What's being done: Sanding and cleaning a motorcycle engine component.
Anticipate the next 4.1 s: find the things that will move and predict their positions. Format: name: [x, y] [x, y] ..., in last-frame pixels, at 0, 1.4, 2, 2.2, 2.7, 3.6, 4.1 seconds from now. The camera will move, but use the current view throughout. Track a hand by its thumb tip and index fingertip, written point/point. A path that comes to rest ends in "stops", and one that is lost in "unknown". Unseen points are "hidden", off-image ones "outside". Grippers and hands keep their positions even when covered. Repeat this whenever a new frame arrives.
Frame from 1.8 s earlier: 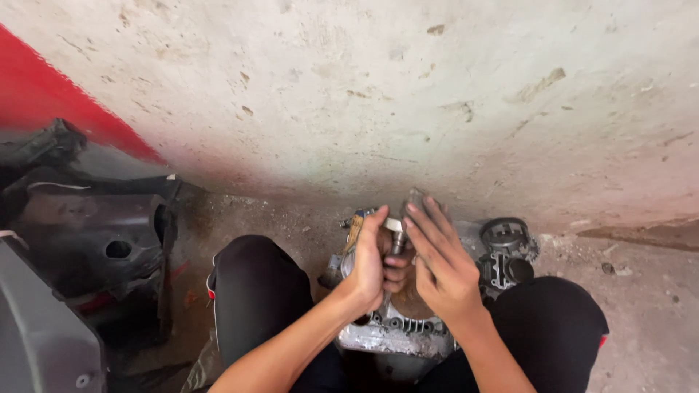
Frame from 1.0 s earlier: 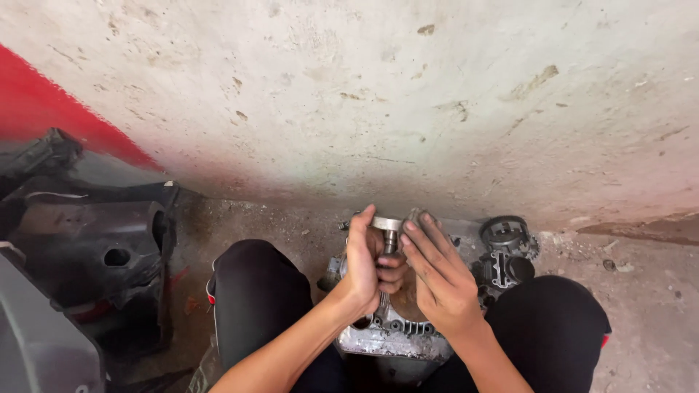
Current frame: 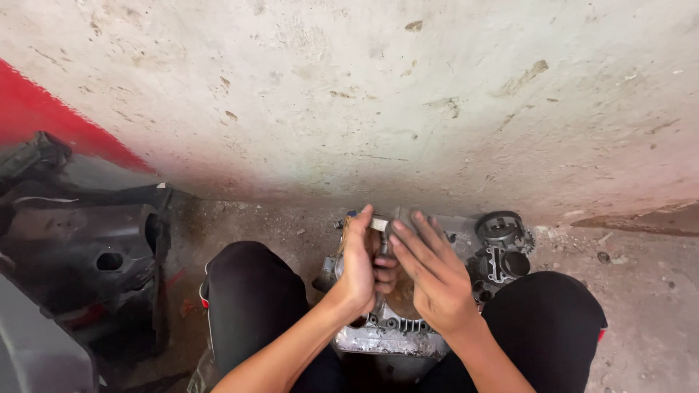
piece of gray sandpaper: [400, 218] [405, 205] [408, 205] [402, 208] [411, 210] [408, 205] [406, 205]
left hand: [363, 207]/[384, 246] [360, 206]/[376, 250] [369, 211]/[386, 250] [361, 208]/[373, 251] [363, 207]/[378, 251] [370, 213]/[382, 256] [358, 209]/[372, 256]
right hand: [416, 259]/[393, 241] [417, 246]/[397, 223] [419, 247]/[399, 224] [413, 250]/[393, 224] [417, 249]/[404, 227] [413, 251]/[398, 225] [413, 250]/[396, 224]

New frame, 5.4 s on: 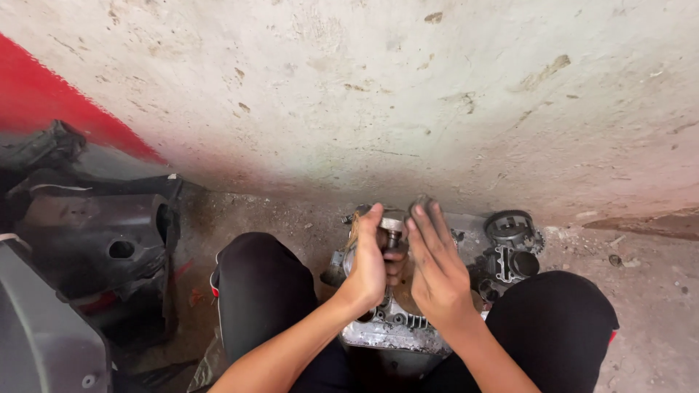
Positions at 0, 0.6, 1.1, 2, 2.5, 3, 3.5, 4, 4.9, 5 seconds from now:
left hand: [370, 207]/[391, 244] [379, 210]/[396, 249] [376, 203]/[395, 243] [366, 202]/[393, 242] [375, 207]/[390, 249] [365, 200]/[383, 242] [382, 207]/[388, 254] [386, 209]/[401, 244] [371, 208]/[388, 248] [376, 207]/[394, 249]

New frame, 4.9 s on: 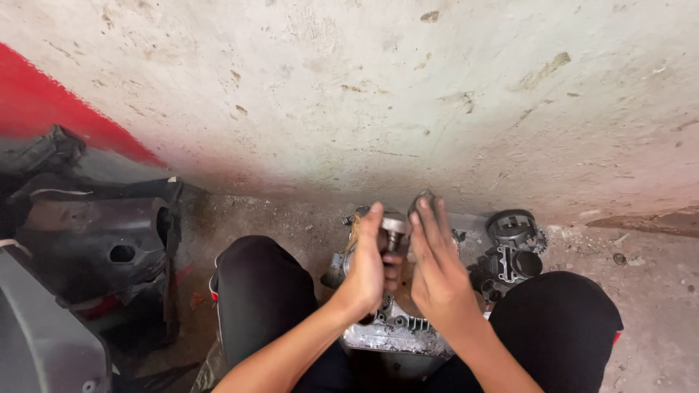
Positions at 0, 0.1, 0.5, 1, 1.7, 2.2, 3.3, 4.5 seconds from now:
steel crankshaft half with disc and shaft: [393, 234] [395, 235] [395, 229] [404, 238] [399, 235] [399, 232] [385, 221] [384, 219]
piece of gray sandpaper: [421, 202] [425, 202] [423, 207] [425, 191] [427, 203] [417, 186] [414, 204] [412, 202]
left hand: [371, 208]/[388, 248] [375, 206]/[394, 249] [373, 203]/[389, 244] [385, 209]/[405, 252] [381, 209]/[398, 249] [380, 205]/[393, 249] [365, 196]/[388, 230] [367, 197]/[387, 199]
right hand: [426, 252]/[415, 213] [428, 251]/[416, 215] [433, 252]/[419, 216] [427, 240]/[417, 206] [432, 245]/[421, 215] [427, 240]/[411, 198] [412, 259]/[395, 216] [400, 252]/[395, 210]

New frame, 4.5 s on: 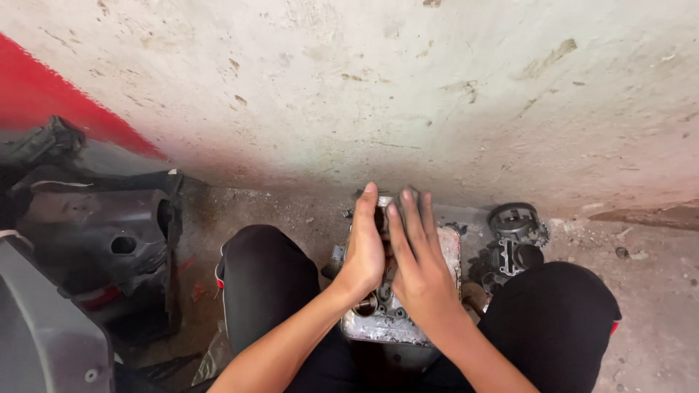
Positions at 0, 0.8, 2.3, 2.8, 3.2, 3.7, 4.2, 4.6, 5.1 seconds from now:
steel crankshaft half with disc and shaft: [382, 213] [388, 228] [397, 230] [396, 223] stops
piece of gray sandpaper: [410, 195] [411, 187] [430, 180] [434, 190] [426, 200] [420, 183] [423, 204] [426, 182] [424, 208]
left hand: [365, 190]/[386, 193] [373, 206]/[390, 200] [376, 207]/[399, 220] [375, 201]/[397, 215] [375, 210]/[388, 203] [377, 204]/[396, 220] [374, 198]/[400, 214] [377, 206]/[400, 213] [371, 207]/[387, 198]
right hand: [398, 246]/[393, 203] [403, 245]/[393, 195] [426, 242]/[418, 190] [416, 254]/[416, 205] [414, 257]/[405, 211] [414, 250]/[400, 201] [409, 257]/[403, 211] [407, 244]/[404, 197] [412, 261]/[403, 214]

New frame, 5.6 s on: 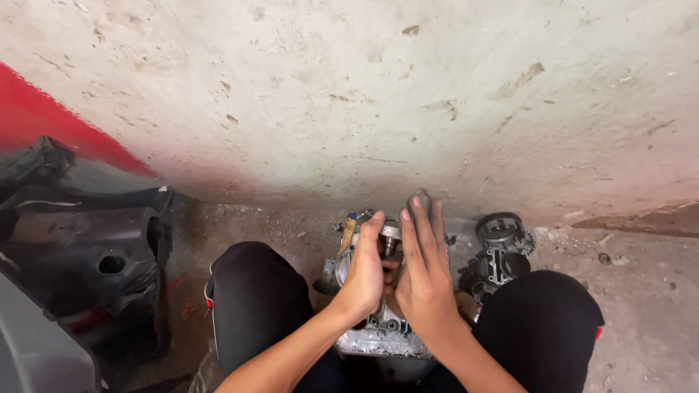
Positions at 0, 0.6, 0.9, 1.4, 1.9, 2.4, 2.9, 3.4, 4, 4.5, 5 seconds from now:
steel crankshaft half with disc and shaft: [391, 240] [391, 244] [392, 244] [384, 240] [387, 237] [392, 242] [393, 239] [377, 232] [380, 232] [389, 242] [387, 241]
piece of gray sandpaper: [421, 201] [424, 205] [424, 204] [410, 209] [417, 213] [424, 206] [420, 196] [404, 226] [408, 227] [415, 207] [411, 203]
left hand: [371, 218]/[390, 235] [372, 224]/[394, 233] [371, 227]/[384, 227] [362, 220]/[391, 244] [367, 219]/[391, 247] [373, 220]/[394, 249] [375, 218]/[396, 230] [360, 217]/[378, 208] [362, 219]/[376, 210] [368, 220]/[393, 238] [364, 225]/[379, 218]
right hand: [414, 259]/[403, 214] [411, 257]/[405, 219] [411, 258]/[407, 216] [396, 268]/[393, 222] [413, 261]/[409, 218] [418, 260]/[409, 217] [415, 256]/[406, 210] [395, 276]/[381, 234] [397, 273]/[378, 237] [414, 256]/[405, 217] [405, 257]/[397, 216]

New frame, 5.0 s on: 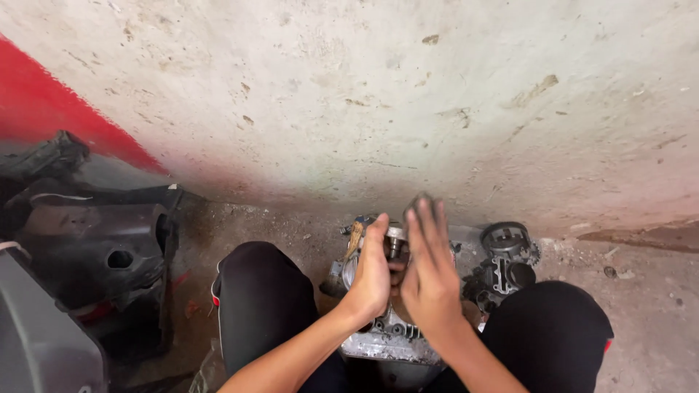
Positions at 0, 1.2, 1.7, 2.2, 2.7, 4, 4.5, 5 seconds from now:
steel crankshaft half with disc and shaft: [394, 241] [396, 241] [398, 240] [401, 245] [393, 236] [393, 255] [422, 276] [535, 322]
piece of gray sandpaper: [422, 204] [424, 218] [430, 215] [430, 204] [423, 209] [436, 218] [508, 252] [611, 257]
left hand: [372, 225]/[386, 219] [377, 223]/[392, 217] [379, 223]/[389, 219] [383, 224]/[401, 249] [372, 223]/[391, 252] [370, 226]/[382, 273] [372, 228]/[414, 297] [464, 250]/[498, 354]
right hand: [413, 257]/[408, 216] [419, 267]/[412, 228] [427, 264]/[426, 220] [429, 260]/[423, 211] [415, 260]/[413, 220] [427, 267]/[420, 234] [500, 302]/[532, 241] [662, 392]/[612, 221]

